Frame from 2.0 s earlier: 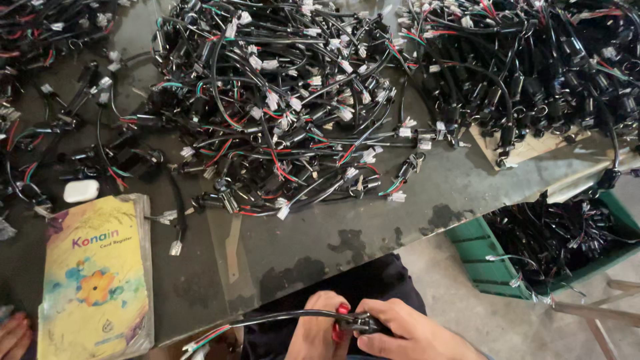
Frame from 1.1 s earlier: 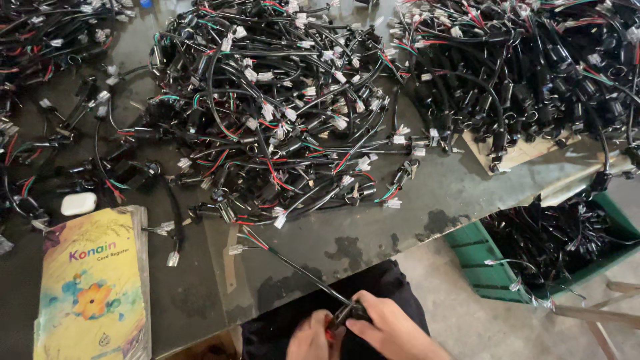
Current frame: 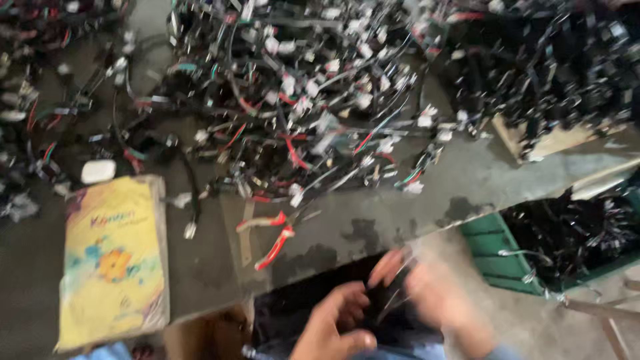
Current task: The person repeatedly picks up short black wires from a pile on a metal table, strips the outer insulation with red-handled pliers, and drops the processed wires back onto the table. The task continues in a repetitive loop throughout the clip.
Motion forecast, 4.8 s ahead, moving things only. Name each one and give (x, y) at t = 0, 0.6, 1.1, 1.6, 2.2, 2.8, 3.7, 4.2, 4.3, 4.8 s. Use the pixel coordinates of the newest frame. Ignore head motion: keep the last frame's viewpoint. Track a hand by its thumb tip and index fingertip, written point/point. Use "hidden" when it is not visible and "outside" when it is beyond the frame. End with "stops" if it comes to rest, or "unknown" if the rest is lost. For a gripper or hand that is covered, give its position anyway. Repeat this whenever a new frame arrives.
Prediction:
red-handled pliers: (278, 230) (278, 230) (278, 230) (278, 230) (278, 230) (278, 230) (278, 230) (278, 230) (278, 230) (267, 237)
black wire with key switch: hidden (378, 137) (357, 249) (372, 291) (259, 314) (292, 269) (290, 272) (284, 297) (269, 302) (334, 236)
left hand: (369, 340)/(366, 305) (373, 308)/(367, 289) (324, 287)/(331, 270) (356, 311)/(361, 305) (273, 319)/(294, 317) (330, 309)/(323, 287) (341, 325)/(331, 291) (338, 336)/(343, 315) (340, 336)/(344, 322) (293, 253)/(256, 218)
right hand: (410, 278)/(391, 279) (364, 141)/(391, 117) (359, 290)/(368, 284) (377, 287)/(361, 299) (339, 313)/(337, 309) (337, 319)/(333, 297) (346, 322)/(344, 304) (350, 332)/(350, 322) (348, 335)/(350, 331) (362, 304)/(364, 280)

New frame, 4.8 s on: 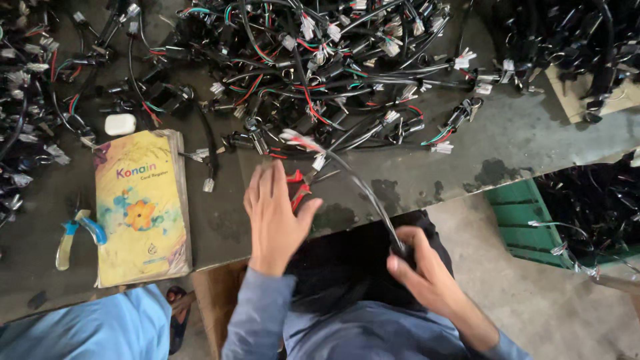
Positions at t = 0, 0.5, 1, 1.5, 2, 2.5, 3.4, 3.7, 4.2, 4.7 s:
red-handled pliers: (298, 186) (365, 283) (356, 271) (350, 267) (359, 263) (361, 265) (312, 169) stops
black wire with key switch: (365, 190) (339, 227) (328, 210) (321, 211) (325, 211) (313, 251) hidden hidden hidden hidden
black wire with key switch: (362, 136) (362, 136) (362, 136) (362, 136) (362, 136) (362, 136) (379, 119) (387, 145) (357, 224) (389, 267)
left hand: (323, 204)/(286, 166) (374, 292)/(367, 271) (359, 281)/(353, 267) (362, 278)/(351, 270) (375, 272)/(364, 265) (371, 273)/(366, 255) (384, 118)/(384, 113) (395, 164)/(407, 150) (341, 239)/(343, 219) (394, 276)/(390, 273)
right hand: (390, 260)/(393, 237) (388, 283)/(378, 254) (373, 264)/(372, 240) (371, 261)/(367, 239) (374, 259)/(381, 238) (386, 292)/(384, 273) (378, 271)/(380, 253) (417, 229)/(436, 211) (360, 305)/(359, 299) (423, 215)/(406, 238)

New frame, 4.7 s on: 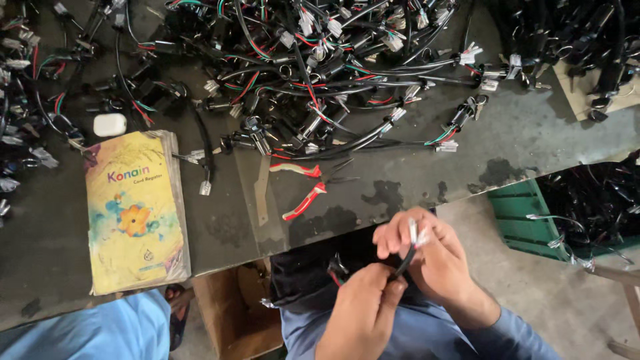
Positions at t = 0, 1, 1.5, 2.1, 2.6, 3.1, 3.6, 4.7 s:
red-handled pliers: (310, 181) (310, 181) (310, 181) (310, 181) (310, 181) (310, 181) (344, 273) (355, 274)
black wire with key switch: (392, 275) (288, 261) (317, 243) (318, 223) (313, 229) (314, 236) (357, 211) (327, 212)
left hand: (396, 283)/(391, 279) (279, 263)/(312, 277) (360, 275)/(348, 255) (357, 277)/(339, 250) (363, 283)/(366, 267) (368, 283)/(362, 263) (354, 287)/(348, 277) (363, 285)/(349, 277)
right hand: (426, 220)/(408, 243) (372, 288)/(366, 277) (366, 290)/(358, 264) (363, 280)/(355, 253) (369, 280)/(372, 270) (383, 280)/(369, 273) (392, 275)/(388, 257) (377, 261)/(373, 242)

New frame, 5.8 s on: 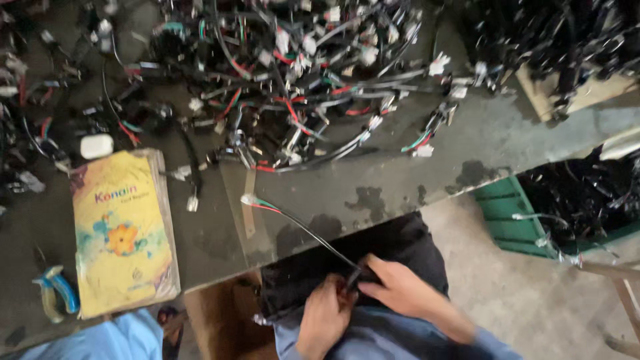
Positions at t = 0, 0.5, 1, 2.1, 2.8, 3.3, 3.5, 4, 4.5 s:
red-handled pliers: (349, 285) (328, 189) stops
black wire with key switch: hidden (311, 150) (356, 237) (295, 230) (304, 219) (309, 219) (315, 217) (304, 220) (306, 234)
left hand: (356, 290)/(343, 281) (330, 163)/(323, 148) (344, 266)/(344, 254) (298, 253)/(314, 240) (342, 264)/(322, 235) (343, 266)/(318, 232) (345, 273)/(328, 246) (333, 268)/(318, 248) (351, 269)/(352, 262)
right hand: (359, 281)/(362, 252) (388, 247)/(394, 229) (417, 232)/(394, 218) (349, 282)/(348, 279) (351, 278)/(343, 273) (350, 286)/(345, 262) (352, 289)/(347, 269) (339, 282)/(338, 265) (352, 280)/(361, 267)

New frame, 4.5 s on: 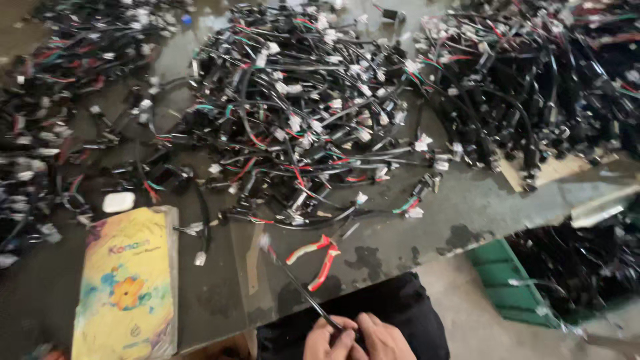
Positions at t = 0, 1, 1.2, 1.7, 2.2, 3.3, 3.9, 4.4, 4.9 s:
red-handled pliers: (324, 252) (338, 253) (333, 334) (357, 327) (273, 278) (273, 278) (273, 278) (282, 284) (349, 333)
black wire with key switch: (305, 292) (374, 238) (363, 259) (334, 273) (336, 267) (323, 267) (290, 300) (332, 268) (317, 285)
left hand: (350, 330)/(351, 323) (343, 264)/(331, 247) (347, 356)/(342, 332) (367, 342)/(360, 321) (361, 323)/(357, 313) (360, 322)/(359, 318) (283, 299)/(304, 315) (297, 302)/(270, 272) (359, 336)/(349, 316)
right hand: (350, 343)/(360, 329) (384, 309)/(387, 291) (385, 329)/(382, 310) (374, 332)/(365, 304) (365, 337)/(368, 312) (364, 340)/(363, 317) outside/(360, 334) (371, 319)/(369, 291) (363, 343)/(352, 314)

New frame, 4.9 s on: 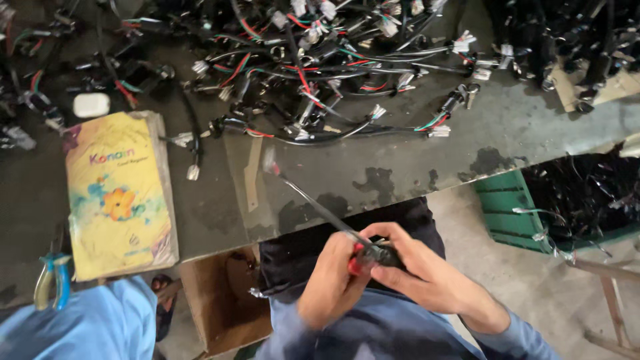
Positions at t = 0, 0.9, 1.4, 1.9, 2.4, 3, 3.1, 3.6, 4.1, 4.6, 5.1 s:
red-handled pliers: (358, 261) (353, 257) (353, 252) (356, 269) (323, 210) (315, 179) stops
black wire with key switch: (325, 213) (324, 196) (320, 207) (301, 255) hidden hidden hidden hidden hidden hidden hidden
black wire with key switch: (303, 142) (303, 142) (303, 142) (303, 142) (303, 142) (374, 220) (387, 242) (380, 248) (327, 230) (306, 257) (375, 257)
left hand: (367, 264)/(359, 245) (353, 263)/(344, 256) (359, 260)/(347, 249) (360, 271)/(356, 252) (331, 223)/(313, 201) (323, 235)/(333, 233) (355, 254)/(358, 252) (366, 260)/(371, 254) (316, 245)/(337, 256) (282, 257)/(309, 264) (364, 274)/(366, 279)
right hand: (374, 273)/(363, 243) (371, 249)/(367, 228) (368, 251)/(370, 228) (379, 286)/(378, 268) (498, 160)/(584, 144) (391, 241)/(379, 208) (453, 206)/(415, 194) (372, 251)/(356, 243) (353, 289)/(343, 265) (357, 292)/(358, 285) (401, 271)/(363, 215)

